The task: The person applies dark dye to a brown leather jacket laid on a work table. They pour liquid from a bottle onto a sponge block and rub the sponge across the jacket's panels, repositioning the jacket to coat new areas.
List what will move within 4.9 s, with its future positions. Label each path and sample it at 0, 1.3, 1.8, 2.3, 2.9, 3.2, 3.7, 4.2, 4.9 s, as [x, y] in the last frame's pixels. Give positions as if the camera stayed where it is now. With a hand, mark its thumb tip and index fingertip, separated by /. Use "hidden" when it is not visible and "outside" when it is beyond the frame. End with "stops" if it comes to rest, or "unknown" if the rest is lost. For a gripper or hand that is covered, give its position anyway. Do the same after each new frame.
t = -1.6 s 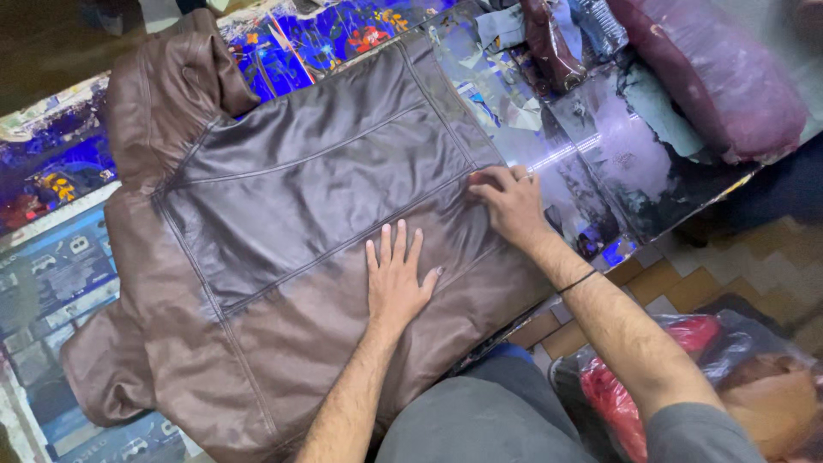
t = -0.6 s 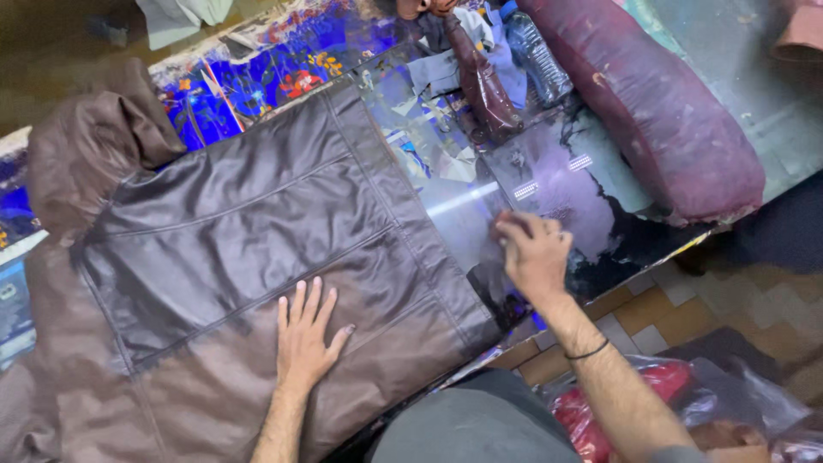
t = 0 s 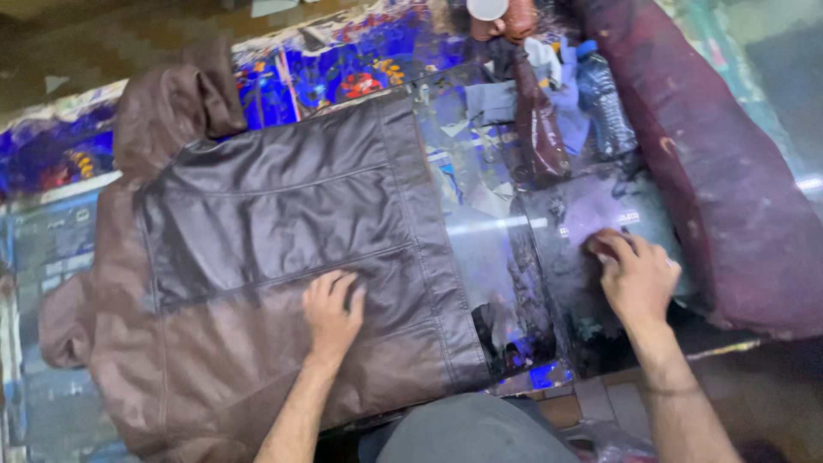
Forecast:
dye-stained sponge block: [602, 244] [528, 319] [531, 315] [531, 311] [529, 309] [533, 311] [531, 315] [543, 326] [665, 302]
dark brown dye bottle: [541, 122] [552, 154] [507, 229] [508, 227] [508, 212] [507, 214] [508, 209] [503, 217] [519, 230]
left hand: [368, 293]/[359, 276] [569, 163]/[551, 124] [524, 236]/[505, 202] [524, 229]/[505, 195] [525, 211]/[508, 179] [524, 212]/[505, 172] [525, 213]/[506, 182] [523, 219]/[506, 184] [543, 228]/[535, 192]
right hand: [603, 259]/[603, 241] [528, 334]/[541, 314] [527, 328]/[543, 307] [529, 324]/[543, 304] [526, 320]/[541, 299] [524, 316]/[543, 294] [528, 326]/[544, 304] [542, 338]/[562, 319] [663, 307]/[691, 290]

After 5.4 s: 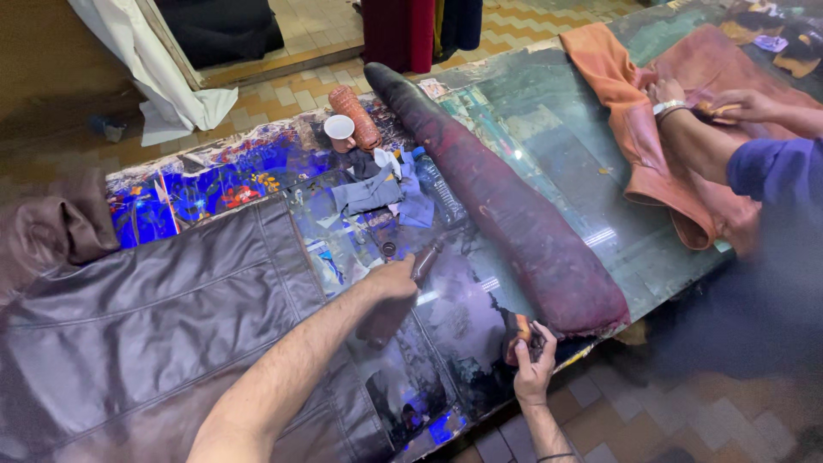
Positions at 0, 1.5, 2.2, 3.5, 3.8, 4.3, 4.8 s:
dye-stained sponge block: [521, 336] [518, 333] [519, 334] [512, 336] [491, 287] [490, 310] [511, 370]
dark brown dye bottle: [396, 297] [396, 293] [395, 292] [396, 293] [395, 294] [386, 282] [413, 199]
left hand: [410, 287]/[407, 261] [412, 279]/[411, 259] [413, 278]/[412, 259] [412, 290]/[411, 263] [419, 295]/[429, 263] [409, 272]/[411, 240] [421, 178]/[394, 167]
right hand: [522, 338]/[536, 320] [518, 335]/[531, 317] [517, 336]/[531, 318] [511, 341]/[523, 325] [506, 283]/[499, 275] [506, 300]/[491, 290] [524, 362]/[525, 342]

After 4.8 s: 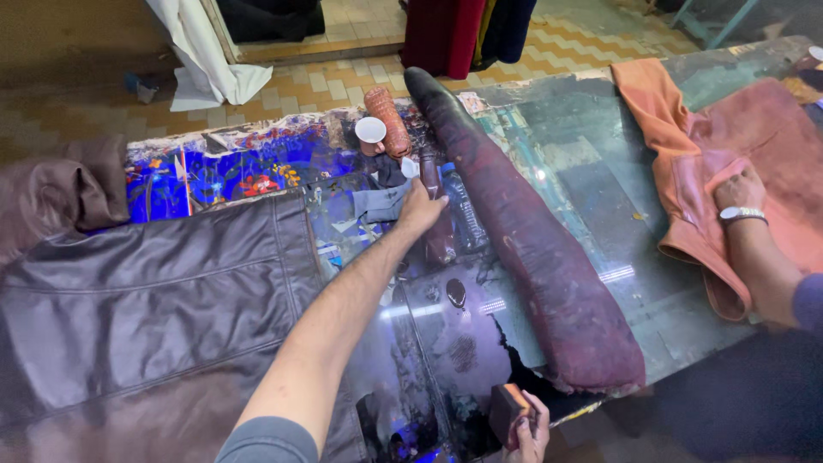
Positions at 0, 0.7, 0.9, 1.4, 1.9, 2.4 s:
dye-stained sponge block: [511, 412] [507, 413] [504, 390] [487, 311] [487, 328] [493, 330]
dark brown dye bottle: [436, 215] [414, 230] [416, 229] [412, 223] stops
left hand: [448, 195]/[422, 179] [421, 221]/[384, 207] [421, 227]/[385, 208] [393, 340]/[382, 307] outside/[339, 439] outside/[356, 446]
right hand: [525, 406]/[530, 384] [517, 414]/[522, 389] [510, 392]/[515, 369] [476, 321]/[481, 301] [486, 336]/[487, 319] [493, 336]/[493, 322]

